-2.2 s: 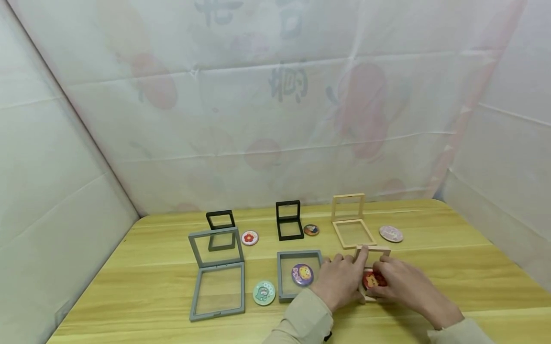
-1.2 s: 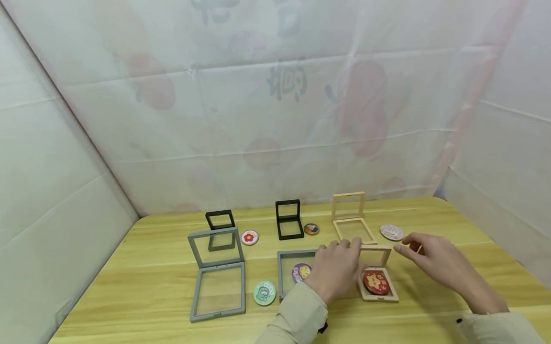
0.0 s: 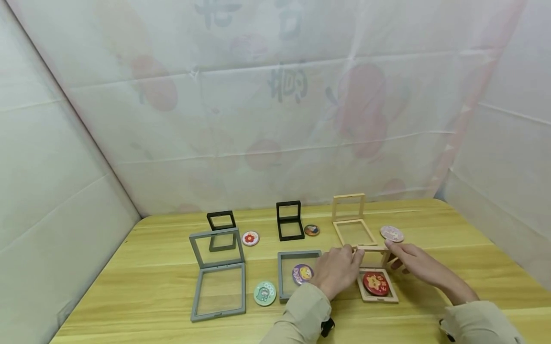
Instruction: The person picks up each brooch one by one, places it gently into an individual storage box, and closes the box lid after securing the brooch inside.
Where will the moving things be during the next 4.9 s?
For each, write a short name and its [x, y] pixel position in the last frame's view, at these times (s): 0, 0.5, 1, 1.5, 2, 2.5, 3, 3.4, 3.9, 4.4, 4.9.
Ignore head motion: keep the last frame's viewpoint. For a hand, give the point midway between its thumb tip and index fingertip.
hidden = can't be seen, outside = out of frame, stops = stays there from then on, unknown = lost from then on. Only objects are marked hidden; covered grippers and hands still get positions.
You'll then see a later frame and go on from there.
left hand: [364, 262] [368, 259] [363, 262] [364, 267] [368, 272] [373, 278] [372, 280] [372, 287] [368, 295] [372, 303] [374, 305]
right hand: [393, 253] [391, 255] [390, 258] [391, 262] [393, 267] [394, 272] [395, 275] [395, 281] [393, 285] [393, 291] [394, 292]

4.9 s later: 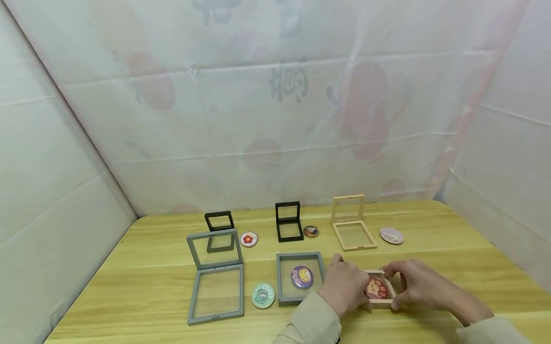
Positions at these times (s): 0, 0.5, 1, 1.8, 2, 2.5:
red round brooch: [375, 289] [375, 289] [376, 286] [376, 276] stops
small beige hinged display box: [376, 289] [376, 289] [378, 286] [377, 276] stops
left hand: [374, 308] [374, 311] [378, 308] [377, 298] [381, 290] [361, 265]
right hand: [394, 295] [393, 295] [393, 290] [394, 281] [393, 276] [384, 260]

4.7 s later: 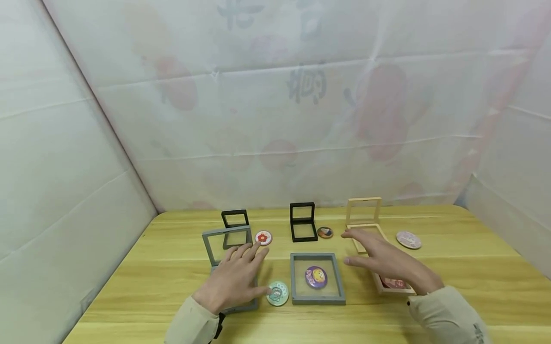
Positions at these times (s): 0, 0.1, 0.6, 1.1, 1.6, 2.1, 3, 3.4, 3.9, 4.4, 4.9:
left hand: [273, 273] [271, 274] [253, 279] [242, 284] [230, 289] [226, 290] [220, 296] [218, 299] stops
right hand: [347, 248] [345, 248] [336, 251] [323, 257] [308, 261] [300, 266] [288, 278] [283, 287] [279, 295] stops

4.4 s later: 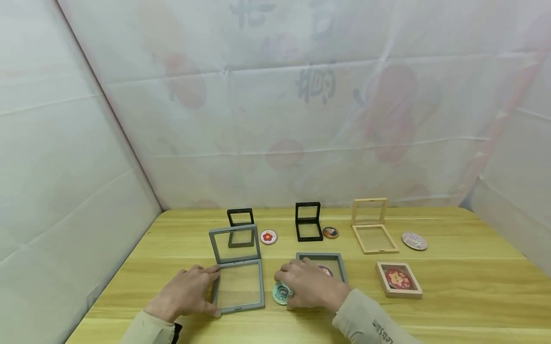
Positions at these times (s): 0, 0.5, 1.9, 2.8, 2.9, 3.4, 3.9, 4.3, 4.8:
mint green round brooch: [283, 292] [282, 289] [270, 277] [263, 280] [262, 280] [257, 281] [253, 282] [250, 285] [246, 287]
large gray hinged display box: [238, 273] [239, 273] [250, 274] stops
left hand: [222, 298] [222, 300] [234, 302] stops
right hand: [285, 299] [283, 296] [271, 287] [265, 288] [264, 289] [259, 291] [256, 292] [254, 294] [251, 295]

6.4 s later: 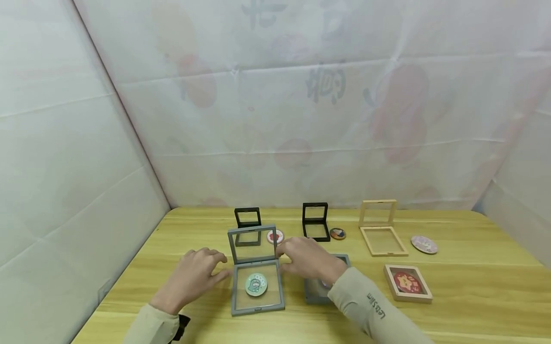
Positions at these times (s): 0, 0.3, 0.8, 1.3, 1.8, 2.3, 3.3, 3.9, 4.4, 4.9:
left hand: [230, 273] [227, 266] [224, 254] [221, 243] [223, 242] [227, 243] [232, 243] stops
right hand: [281, 267] [282, 261] [284, 250] [282, 239] [281, 237] [280, 237] [280, 239] [278, 239] stops

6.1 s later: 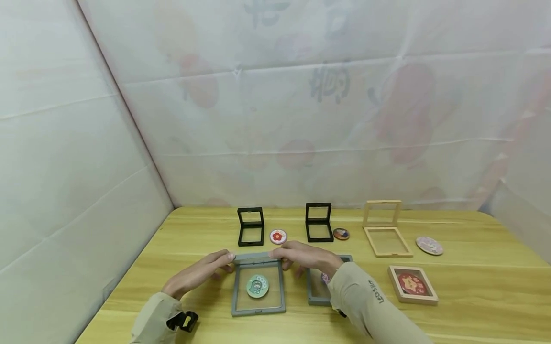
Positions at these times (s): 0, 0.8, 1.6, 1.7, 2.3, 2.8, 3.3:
left hand: [237, 262] [240, 272] [240, 281] [240, 282] [241, 288] stops
right hand: [276, 256] [278, 269] [278, 276] [278, 277] [279, 283] [279, 288] [281, 292]

